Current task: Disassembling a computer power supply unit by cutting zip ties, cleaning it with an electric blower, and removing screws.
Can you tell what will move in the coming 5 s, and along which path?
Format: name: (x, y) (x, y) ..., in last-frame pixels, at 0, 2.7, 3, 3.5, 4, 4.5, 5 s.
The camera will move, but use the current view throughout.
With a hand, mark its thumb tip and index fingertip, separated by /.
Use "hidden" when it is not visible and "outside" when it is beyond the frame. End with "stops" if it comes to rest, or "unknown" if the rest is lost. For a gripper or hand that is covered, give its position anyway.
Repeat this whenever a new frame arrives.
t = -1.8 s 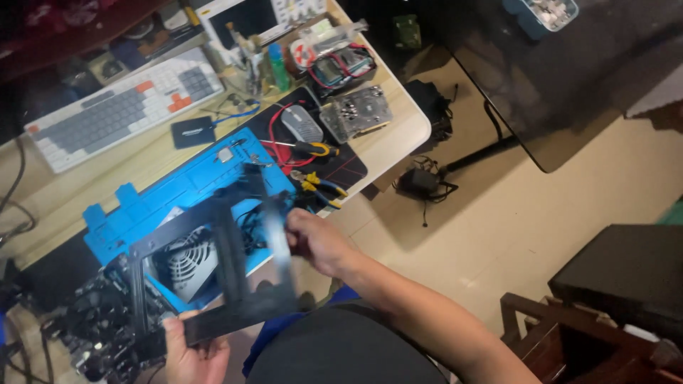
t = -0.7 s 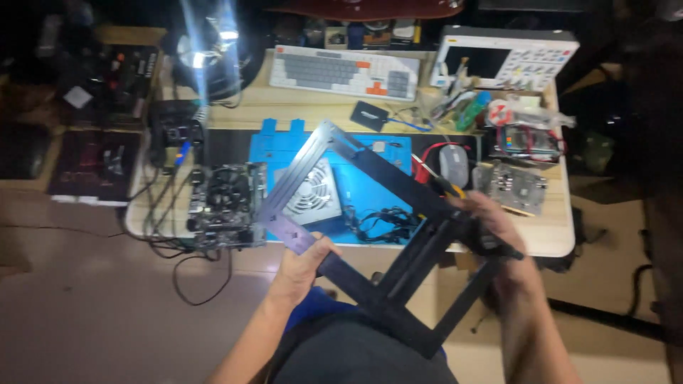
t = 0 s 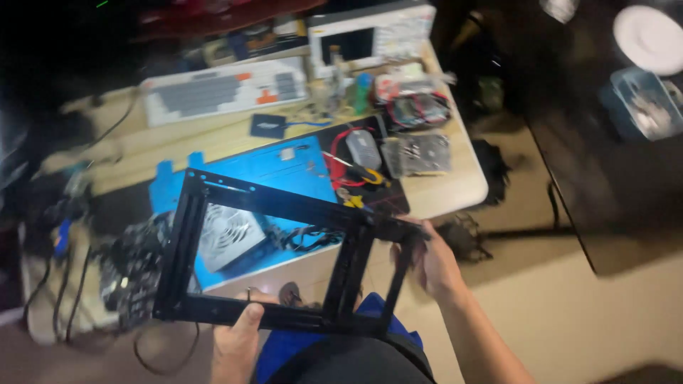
power supply unit with fan grille: (228, 239) (228, 239) (228, 239) (228, 239) (228, 239) (224, 215) (227, 220)
left hand: (256, 305)/(273, 303) (389, 340)/(380, 346) (298, 324)/(307, 328) (222, 326)/(234, 322) (215, 275)/(215, 272) (217, 229)/(210, 235) (214, 245)/(209, 239)
right hand: (425, 219)/(401, 220) (384, 337)/(389, 339) (355, 312)/(352, 313) (407, 337)/(410, 348) unknown

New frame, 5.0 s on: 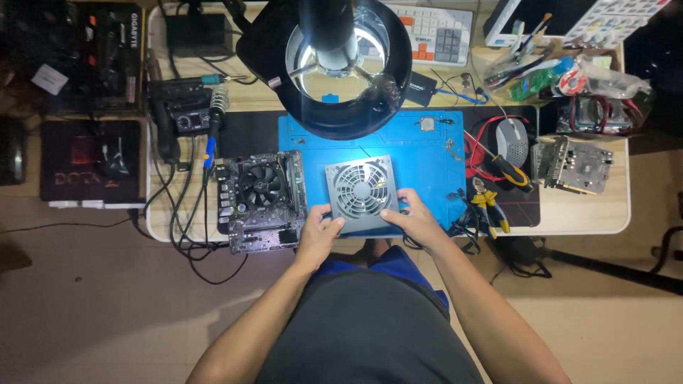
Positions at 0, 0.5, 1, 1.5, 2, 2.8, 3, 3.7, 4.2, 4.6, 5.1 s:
power supply unit with fan grille: (363, 195) (385, 192) (381, 188) (375, 189) (376, 190) (364, 193) (360, 192) (363, 196) (369, 200) (367, 205) (366, 209)
left hand: (346, 217)/(332, 206) (352, 220)/(344, 202) (346, 219)/(337, 199) (343, 218)/(331, 199) (344, 214)/(333, 189) (336, 210)/(320, 187) (344, 210)/(324, 189) (347, 210)/(329, 189) (347, 221)/(328, 188) (346, 233)/(328, 191) (340, 245)/(326, 196)
right hand: (379, 212)/(393, 194) (394, 217)/(414, 195) (389, 216)/(413, 191) (388, 214)/(410, 189) (411, 204)/(398, 193) (387, 206)/(393, 179) (383, 205)/(390, 181) (507, 185)/(525, 166) (501, 191)/(516, 180) (501, 193)/(522, 175) (402, 231)/(409, 214)

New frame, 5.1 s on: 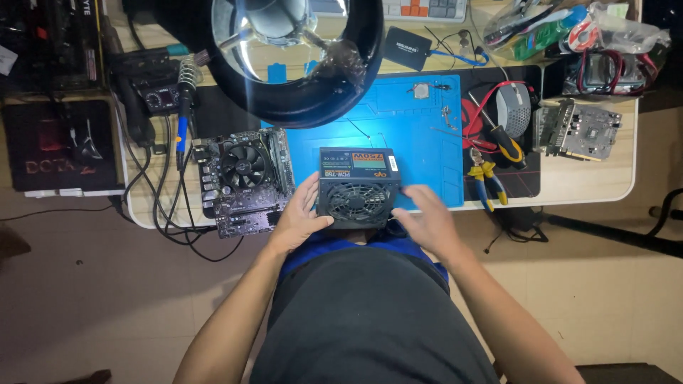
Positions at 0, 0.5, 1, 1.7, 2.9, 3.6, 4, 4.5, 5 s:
power supply unit with fan grille: (357, 188) (357, 180) (371, 178) (407, 195) (371, 174) (357, 170) (353, 170) stops
left hand: (331, 226)/(314, 175) (337, 213)/(316, 172) (364, 214)/(325, 174) (390, 235)/(382, 192) (354, 206)/(329, 168) (331, 191)/(320, 168) (327, 194)/(317, 169) (321, 196)/(310, 174) (279, 202)/(274, 181)
right hand: (396, 209)/(402, 191) (383, 205)/(393, 182) (395, 196)/(402, 178) (408, 205)/(405, 190) (398, 199)/(413, 168) (384, 202)/(395, 167) (382, 201)/(390, 167) (386, 200)/(389, 175) (403, 207)/(404, 186)

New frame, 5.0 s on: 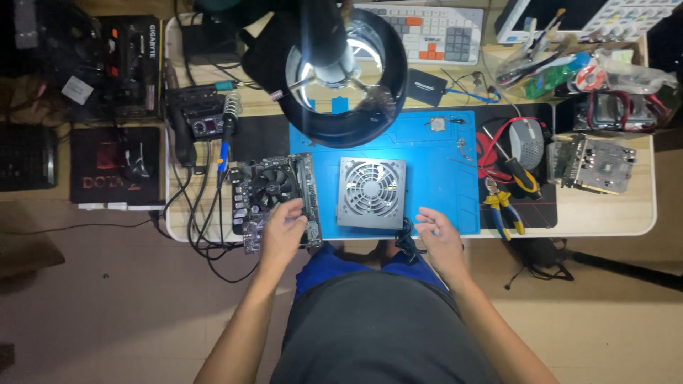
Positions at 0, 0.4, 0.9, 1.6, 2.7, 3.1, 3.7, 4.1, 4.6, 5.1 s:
motherboard with CPU cooler fan: (274, 199) (274, 200) (276, 203) (282, 212) (365, 74) (382, 100) (382, 110) (386, 117) stops
left hand: (304, 219)/(300, 200) (289, 208)/(273, 166) (282, 208)/(277, 166) (276, 220)/(264, 169) (366, 60)/(323, 66) (392, 79)/(345, 73) (397, 85)/(344, 76) (344, 116)/(317, 108) (305, 262)/(296, 263) (267, 271)/(266, 273)
right hand: (421, 229)/(421, 209) (417, 235)/(416, 214) (420, 243)/(423, 224) (428, 247)/(425, 233) (450, 261)/(448, 249) (473, 290)/(471, 281) (472, 288)/(468, 278) (459, 276)/(455, 265) (432, 246)/(428, 242) (414, 259)/(411, 257)

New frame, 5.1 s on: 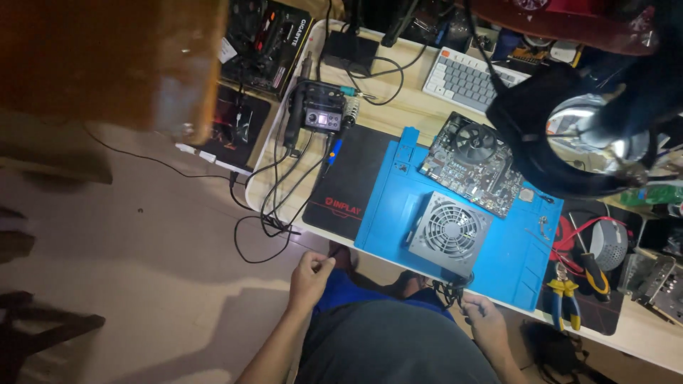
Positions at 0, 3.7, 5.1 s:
left hand: (331, 261)/(326, 262) (378, 175)/(380, 171) (419, 216)/(420, 217)

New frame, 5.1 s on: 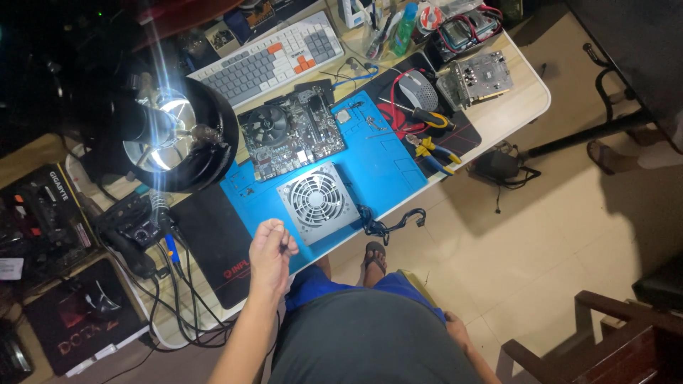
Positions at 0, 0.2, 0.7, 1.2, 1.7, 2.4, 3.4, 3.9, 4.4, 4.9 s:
left hand: (281, 227)/(282, 227) (281, 234)/(282, 232) (278, 273)/(282, 273) (265, 343)/(267, 333) outside outside outside outside outside outside
right hand: (431, 317)/(433, 315) (431, 314)/(432, 312) (428, 310)/(428, 310) (433, 314)/(429, 307) (447, 277)/(446, 279) (437, 326)/(437, 327) outside (310, 361)/(309, 363) (254, 329)/(254, 323) (226, 296)/(227, 296)

